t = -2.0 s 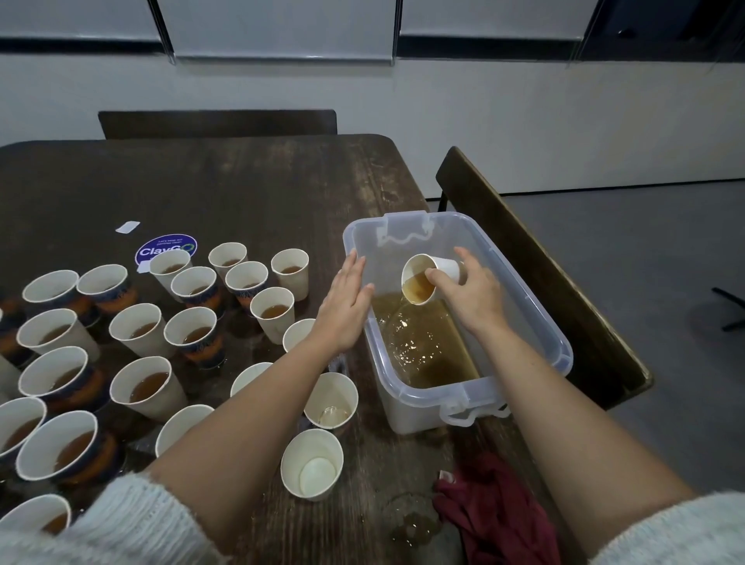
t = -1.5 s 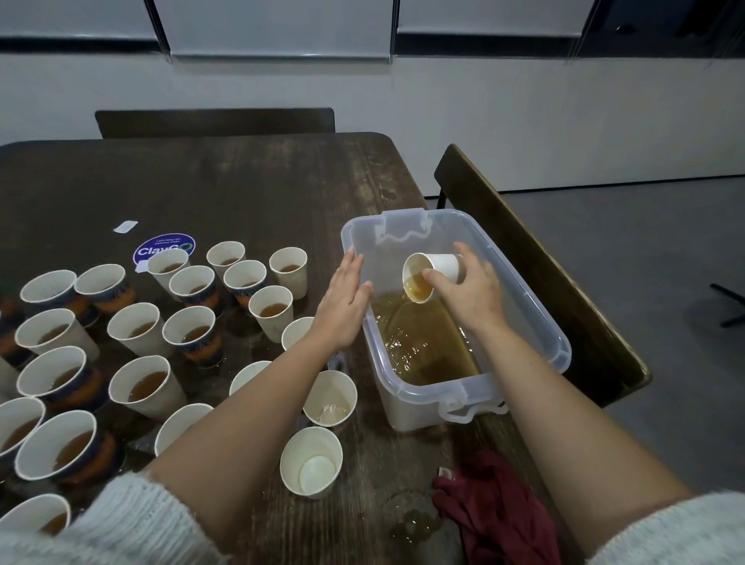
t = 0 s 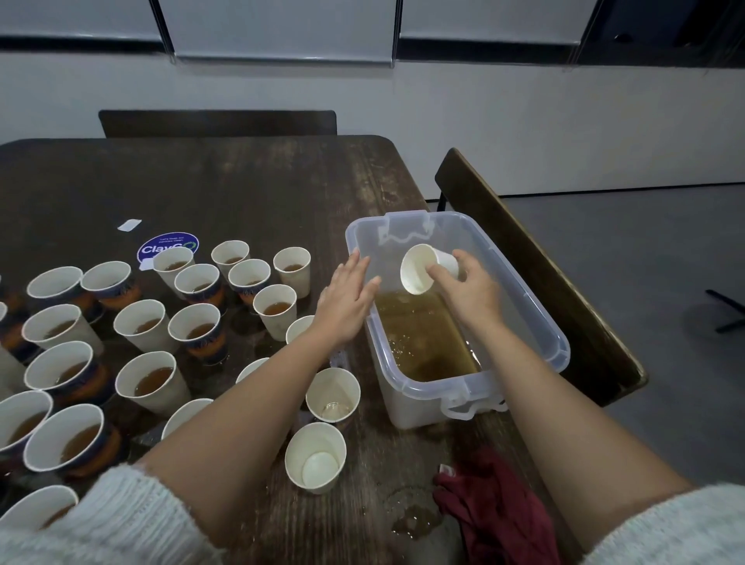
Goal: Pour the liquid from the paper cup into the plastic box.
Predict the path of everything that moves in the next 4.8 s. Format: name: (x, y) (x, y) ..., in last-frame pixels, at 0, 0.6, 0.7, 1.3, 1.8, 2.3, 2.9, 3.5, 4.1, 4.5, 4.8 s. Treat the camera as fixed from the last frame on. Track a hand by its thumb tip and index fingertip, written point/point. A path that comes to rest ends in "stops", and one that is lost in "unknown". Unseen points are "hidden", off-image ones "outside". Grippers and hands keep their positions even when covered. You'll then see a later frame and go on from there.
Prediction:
white paper cup: (426, 268) (271, 238) (250, 249) (250, 328) (251, 333) stops
white paper cup: (275, 310) (275, 310) (275, 310) (275, 310) (277, 309) (270, 276) (290, 213) (395, 232) (417, 272) (418, 278) (419, 284)
left hand: (376, 274)/(367, 250) (284, 261)/(264, 185) (258, 267)/(247, 198) (263, 343)/(258, 292) (267, 350)/(253, 282) (275, 310)/(245, 254) (325, 245)/(282, 199) (417, 263)/(382, 212) (379, 282)/(366, 248) stops
right hand: (429, 264)/(452, 248) (283, 216)/(278, 236) (262, 225)/(251, 247) (284, 280)/(291, 279) (298, 299)/(300, 305) (295, 253)/(295, 267) (316, 184)/(319, 221) (416, 220)/(396, 244) (425, 252)/(439, 253) (425, 260)/(450, 248) (424, 265)/(452, 247)

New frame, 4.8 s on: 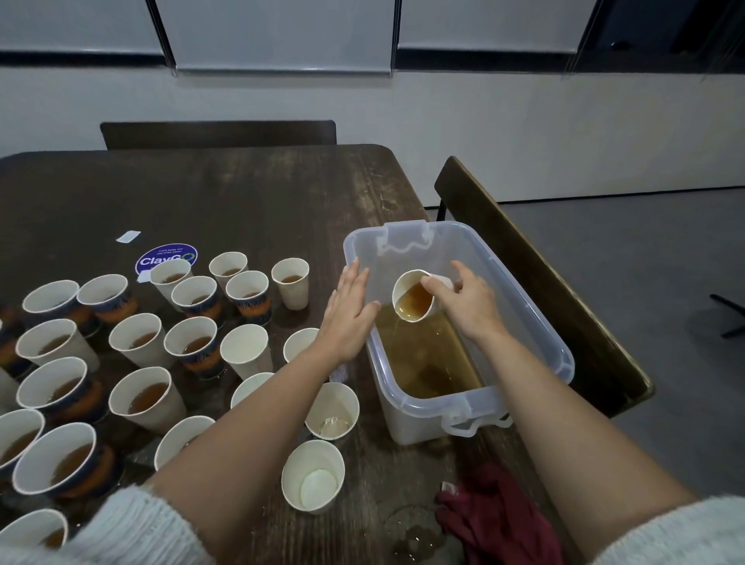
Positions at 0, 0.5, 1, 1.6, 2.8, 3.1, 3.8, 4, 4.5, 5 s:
white paper cup: (419, 296) (421, 297) (424, 297) (427, 292) (396, 252) (297, 219) (284, 305) (286, 326) stops
left hand: (375, 295)/(367, 262) (374, 295)/(366, 261) (374, 295)/(365, 262) (373, 296)/(366, 262) (382, 291)/(352, 248) (325, 254)/(291, 201) (256, 299)/(253, 260) (253, 297)/(252, 260) (271, 292)/(268, 267) (274, 296)/(267, 264)
right hand: (424, 277)/(451, 258) (421, 280)/(455, 253) (416, 284)/(458, 250) (414, 291)/(457, 247) (406, 246)/(438, 229) (323, 203)/(324, 222) (307, 287)/(301, 295) (298, 310)/(301, 313) (295, 270)/(302, 285) (310, 270)/(307, 277)

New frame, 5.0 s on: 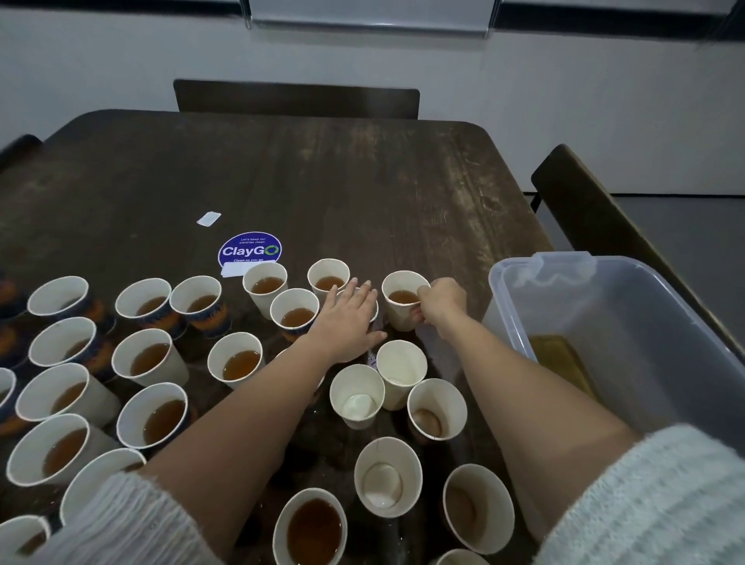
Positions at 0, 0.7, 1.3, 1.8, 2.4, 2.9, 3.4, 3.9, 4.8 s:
white paper cup: (404, 298) (475, 266) (668, 346) (647, 368) (624, 367) (618, 381) (611, 378) (620, 376) (626, 377)
left hand: (386, 325)/(376, 282) (495, 299)/(448, 247) (683, 387)/(643, 312) (559, 361)/(528, 308) (547, 356)/(529, 309) stops
right hand: (425, 293)/(417, 299) (509, 270)/(506, 280) (703, 339)/(629, 334) (672, 352)/(657, 345) (642, 352)/(652, 320) (638, 367)/(641, 325) (620, 361)/(652, 319) (620, 362)/(665, 317) (613, 368)/(671, 313)

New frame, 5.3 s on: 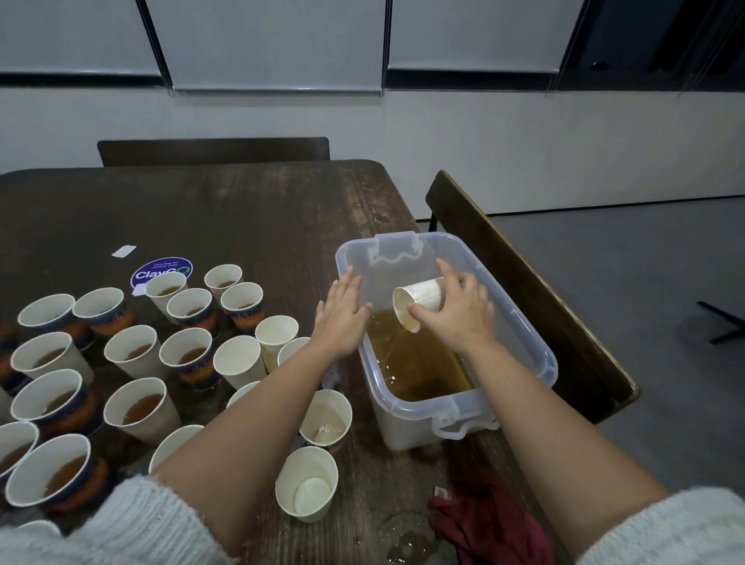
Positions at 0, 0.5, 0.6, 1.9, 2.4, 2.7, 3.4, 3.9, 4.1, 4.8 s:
white paper cup: (419, 303) (419, 301) (417, 300) (294, 284) (298, 304) stops
blue and orange paper cup: (243, 306) (243, 306) (243, 306) (243, 306) (256, 306) (256, 301) (276, 218) (396, 258) (412, 285) (412, 312)
left hand: (368, 297)/(359, 270) (370, 297)/(360, 269) (373, 298)/(360, 268) (252, 310)/(246, 265) (259, 318)/(261, 278) (259, 312)/(262, 276) (291, 231)/(277, 160) (398, 284)/(371, 207) (381, 299)/(357, 257) (366, 303)/(352, 269)
right hand: (408, 299)/(442, 257) (407, 300)/(441, 257) (410, 295)/(444, 257) (315, 269)/(317, 275) (304, 280)/(314, 288) (301, 271)/(315, 272) (293, 201)/(281, 223) (412, 248)/(410, 253) (424, 273)/(428, 272) (411, 295)/(449, 267)

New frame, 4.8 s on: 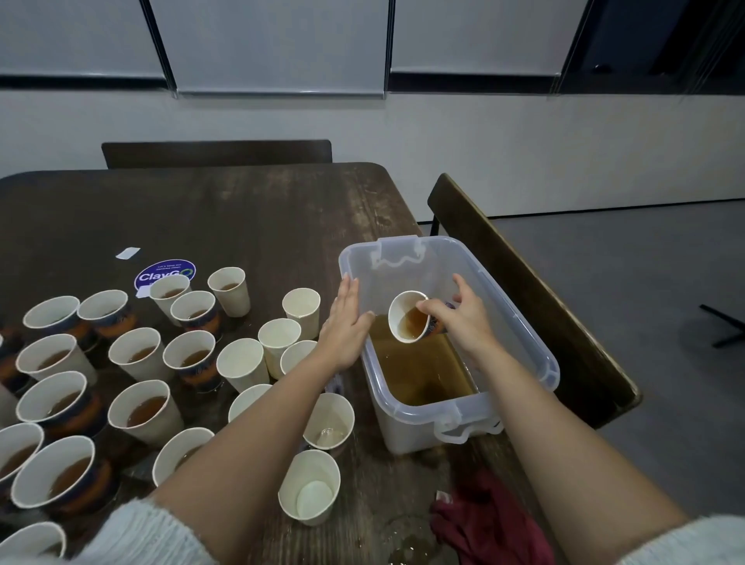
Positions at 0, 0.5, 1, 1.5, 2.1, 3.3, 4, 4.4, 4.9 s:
blue and orange paper cup: (414, 317) (418, 320) (419, 319) (421, 316) (423, 311) (332, 253) (189, 373) (202, 406) (202, 405)
white paper cup: (182, 454) (182, 454) (182, 454) (182, 454) (182, 454) (182, 454) (182, 454) (182, 454) (258, 442)
left hand: (368, 307)/(355, 274) (370, 304)/(354, 272) (370, 305)/(354, 273) (370, 305)/(354, 273) (370, 304)/(354, 273) (350, 282)/(321, 228) (172, 419)/(161, 350) (187, 472)/(182, 406) (208, 495)/(214, 411)
right hand: (414, 300)/(451, 271) (410, 305)/(451, 267) (409, 307)/(452, 264) (407, 306)/(451, 260) (408, 308)/(450, 258) (357, 235)/(354, 244) (225, 354)/(219, 372) (230, 377)/(230, 385) (243, 370)/(242, 368)

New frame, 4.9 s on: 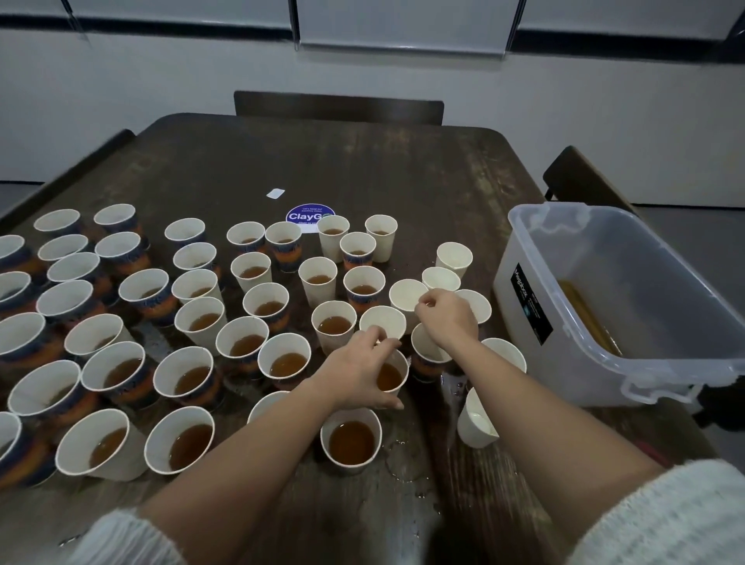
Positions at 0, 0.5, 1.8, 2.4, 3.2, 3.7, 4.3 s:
white paper cup: (390, 375) (394, 385) (589, 235) (613, 261) (610, 269) (613, 268) (617, 266)
left hand: (406, 400)/(402, 334) (406, 387)/(413, 331) (547, 235)/(521, 220) (557, 268)/(530, 241) stops
right hand: (425, 304)/(419, 303) (438, 310)/(431, 309) (605, 221)/(608, 218) (619, 252)/(670, 232) (609, 257)/(664, 228) (612, 255)/(668, 227) (611, 255)/(670, 224)

